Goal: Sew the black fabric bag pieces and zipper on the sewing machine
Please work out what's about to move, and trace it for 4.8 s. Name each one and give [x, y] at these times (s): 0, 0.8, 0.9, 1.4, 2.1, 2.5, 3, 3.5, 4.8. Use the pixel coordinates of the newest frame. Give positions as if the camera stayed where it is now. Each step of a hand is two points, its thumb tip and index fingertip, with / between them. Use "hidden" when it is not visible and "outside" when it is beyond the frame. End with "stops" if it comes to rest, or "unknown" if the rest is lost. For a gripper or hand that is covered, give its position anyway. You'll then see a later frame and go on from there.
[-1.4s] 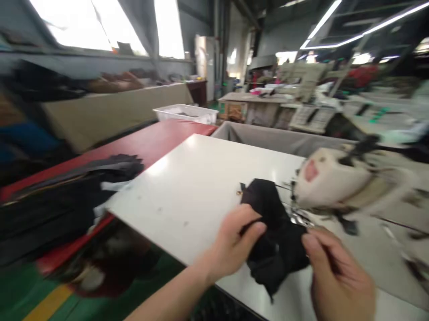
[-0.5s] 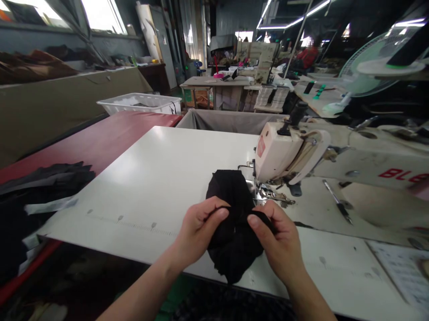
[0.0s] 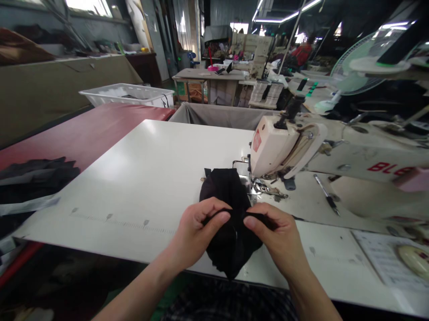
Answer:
black fabric bag piece with zipper: [229, 221] [227, 216] [223, 218] [210, 207] [219, 198] [219, 197] [218, 188] [222, 180] hidden
left hand: [228, 211]/[231, 216] [220, 220]/[229, 225] [207, 226]/[216, 228] [249, 192]/[242, 189] [248, 182]/[246, 180] [248, 182]/[246, 179] [246, 169]/[242, 169] [243, 155]/[242, 154] outside
right hand: [243, 217]/[245, 222] [244, 221]/[243, 218] [240, 227]/[235, 221] [239, 211]/[242, 205] [256, 222]/[247, 205] [257, 220]/[248, 203] [255, 214]/[249, 195] [255, 214]/[249, 195] unknown

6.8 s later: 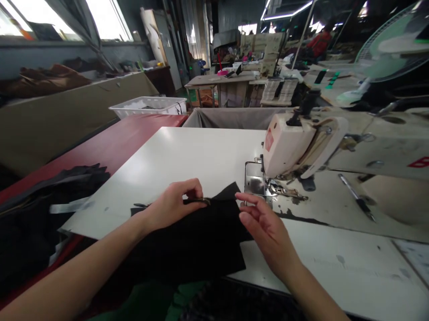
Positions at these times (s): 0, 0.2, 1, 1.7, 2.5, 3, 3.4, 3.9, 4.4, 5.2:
black fabric bag piece with zipper: [191, 239] [199, 240] [206, 243] [205, 245] [208, 244] [209, 245] [208, 249] [204, 249] [208, 245] [209, 253]
left hand: [204, 199]/[199, 199] [217, 206]/[226, 196] [239, 199]/[238, 207] [239, 202]/[240, 207] [239, 205]/[237, 211] [240, 207]/[237, 212] [237, 202]/[235, 207] [231, 209]/[224, 215] [237, 203]/[233, 209] [239, 207]/[235, 215]
right hand: [242, 212]/[236, 197] [245, 209]/[241, 203] [253, 210]/[251, 199] [246, 206]/[248, 208] [244, 206]/[248, 203] [243, 207]/[243, 205] [245, 205]/[243, 204] [234, 218]/[235, 221] [248, 207]/[250, 205] [253, 210]/[245, 206]

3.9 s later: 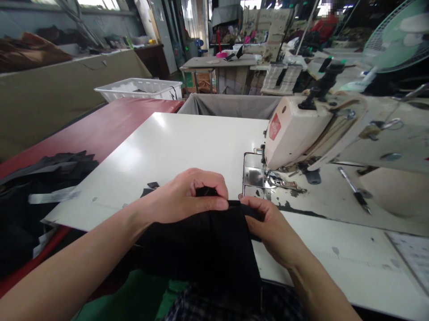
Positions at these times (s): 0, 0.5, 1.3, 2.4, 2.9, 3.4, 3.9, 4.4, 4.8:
black fabric bag piece with zipper: [200, 246] [204, 240] [205, 248] [199, 239] [220, 206] [223, 206] [224, 207] [222, 207] [222, 196]
left hand: [231, 203]/[222, 209] [236, 196]/[232, 202] [238, 200]/[233, 208] [237, 200]/[233, 203] [260, 188]/[259, 189] [260, 187]/[257, 188] [259, 186]/[257, 188] [259, 185]/[258, 185] [260, 177]/[260, 176]
right hand: [234, 212]/[234, 214] [248, 200]/[250, 198] [254, 203]/[244, 198] [241, 210]/[239, 207] [271, 209]/[265, 194] [275, 211]/[264, 196] [274, 212]/[263, 195] [277, 211]/[264, 192] [276, 205]/[266, 184]

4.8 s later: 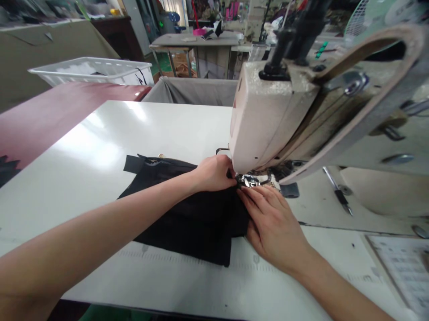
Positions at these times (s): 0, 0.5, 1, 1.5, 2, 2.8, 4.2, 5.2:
black fabric bag piece with zipper: [184, 210] [184, 208] [183, 201] [181, 192] [178, 194] [181, 193] [181, 178] [179, 189]
left hand: [233, 180]/[234, 179] [236, 179]/[237, 175] [232, 179]/[231, 171] [231, 223]/[225, 209] [212, 184]/[210, 194] [234, 223]/[246, 220] [220, 214]/[225, 221] [234, 227]/[234, 226]
right hand: [249, 218]/[238, 190] [249, 217]/[238, 190] [250, 217]/[239, 191] [266, 216]/[259, 203] [232, 213]/[238, 228] [233, 224]/[233, 233] [252, 230]/[257, 205] [246, 225]/[238, 197]

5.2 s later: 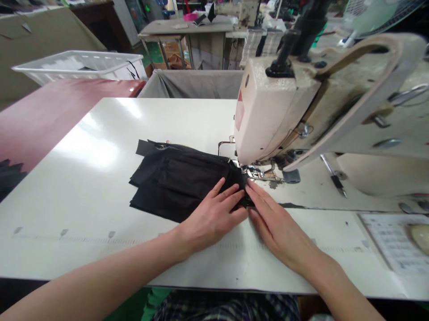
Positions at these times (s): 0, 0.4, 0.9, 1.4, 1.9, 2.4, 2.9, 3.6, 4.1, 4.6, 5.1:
black fabric bag piece with zipper: [186, 182] [186, 181] [185, 185] [186, 179] [186, 180] [187, 176] [188, 171] [189, 167] [189, 168] [190, 167] [190, 155]
left hand: [240, 213]/[240, 213] [236, 209]/[241, 213] [238, 212]/[245, 212] [235, 201]/[243, 205] [233, 198]/[244, 200] [239, 199]/[245, 199] [236, 202]/[243, 191] [237, 196]/[245, 182] [239, 185]/[242, 188] [238, 194]/[244, 193] [239, 177]/[242, 173]
right hand: [251, 211]/[242, 186] [247, 209]/[238, 189] [249, 209]/[239, 189] [248, 209]/[240, 185] [257, 210]/[245, 189] [267, 219]/[254, 202] [257, 217]/[242, 199] [252, 210]/[243, 192] [264, 212]/[252, 200] [256, 208]/[243, 193] [254, 207]/[244, 186]

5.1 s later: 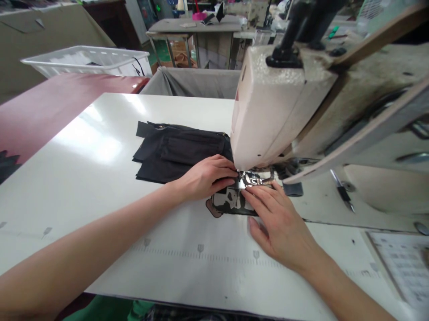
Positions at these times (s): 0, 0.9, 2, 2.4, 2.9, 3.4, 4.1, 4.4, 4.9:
black fabric bag piece with zipper: [185, 156] [183, 249] [181, 248] [180, 250] [180, 249] [187, 246] [193, 242] [193, 232] [186, 241]
left hand: [236, 182]/[240, 179] [242, 233]/[224, 216] [238, 232]/[246, 204] [237, 225]/[246, 206] [239, 189]/[237, 189] [234, 181]/[232, 184] [229, 206]/[229, 193] [216, 314]/[225, 256] [222, 307]/[223, 253]
right hand: [251, 217]/[242, 193] [250, 233]/[234, 210] [246, 203]/[246, 210] [244, 202]/[245, 211] [243, 202]/[242, 197] [238, 210]/[236, 185] [238, 241]/[238, 211] [229, 271]/[218, 266] [218, 296]/[215, 268]

